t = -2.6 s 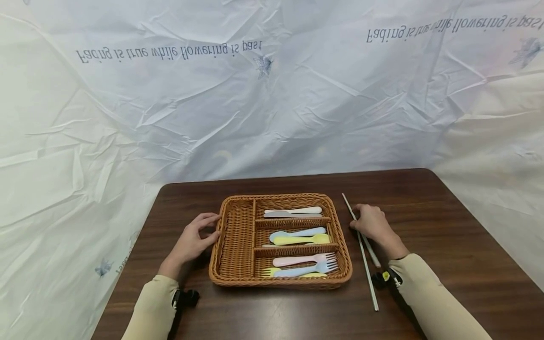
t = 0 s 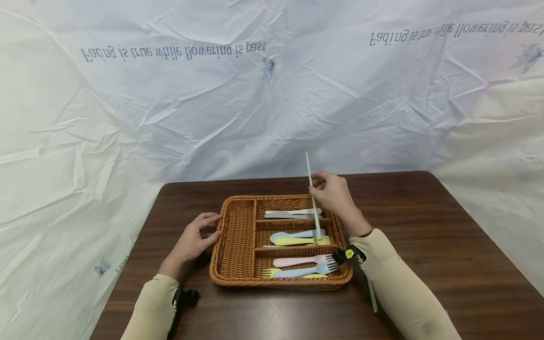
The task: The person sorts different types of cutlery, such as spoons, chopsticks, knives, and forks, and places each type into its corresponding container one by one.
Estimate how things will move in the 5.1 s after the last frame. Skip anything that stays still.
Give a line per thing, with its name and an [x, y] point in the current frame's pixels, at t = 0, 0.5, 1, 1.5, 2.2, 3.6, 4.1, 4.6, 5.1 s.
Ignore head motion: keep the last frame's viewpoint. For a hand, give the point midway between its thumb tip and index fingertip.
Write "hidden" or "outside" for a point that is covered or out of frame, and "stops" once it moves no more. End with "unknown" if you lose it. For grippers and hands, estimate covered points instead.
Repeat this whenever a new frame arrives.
pale green chopstick: [313, 195] [293, 196] [275, 199] [260, 202] [248, 206] [248, 219] stops
right hand: [312, 182] [291, 183] [272, 185] [256, 187] [246, 188] [257, 186] [273, 184] [287, 185] [301, 186]

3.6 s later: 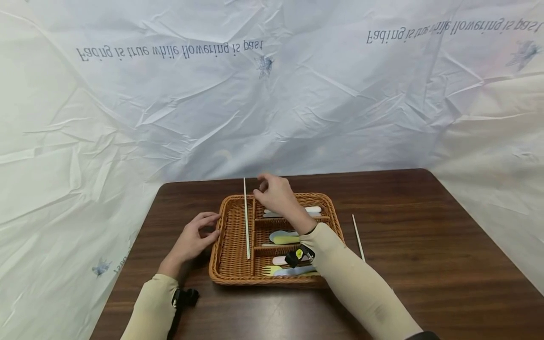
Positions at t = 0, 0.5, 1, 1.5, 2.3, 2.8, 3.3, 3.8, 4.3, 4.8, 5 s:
right hand: [256, 185] [271, 183] [285, 184] [300, 185] [321, 188] [333, 189] [343, 196] [349, 202] [350, 211] [352, 214] [353, 216]

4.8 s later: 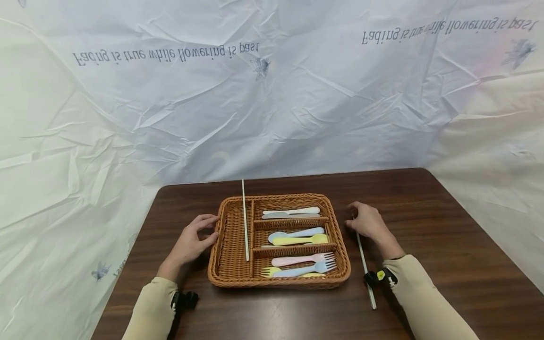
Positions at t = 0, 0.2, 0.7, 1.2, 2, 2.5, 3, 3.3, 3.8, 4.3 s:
pale green chopstick: [363, 262] [363, 262] [362, 261] [362, 260] [358, 247] [349, 233] [331, 220] [320, 216] [295, 210] [275, 208]
right hand: [350, 215] [352, 216] [354, 219] [354, 219] [355, 205] [350, 189] [332, 176] [322, 172] [296, 167] [276, 163]

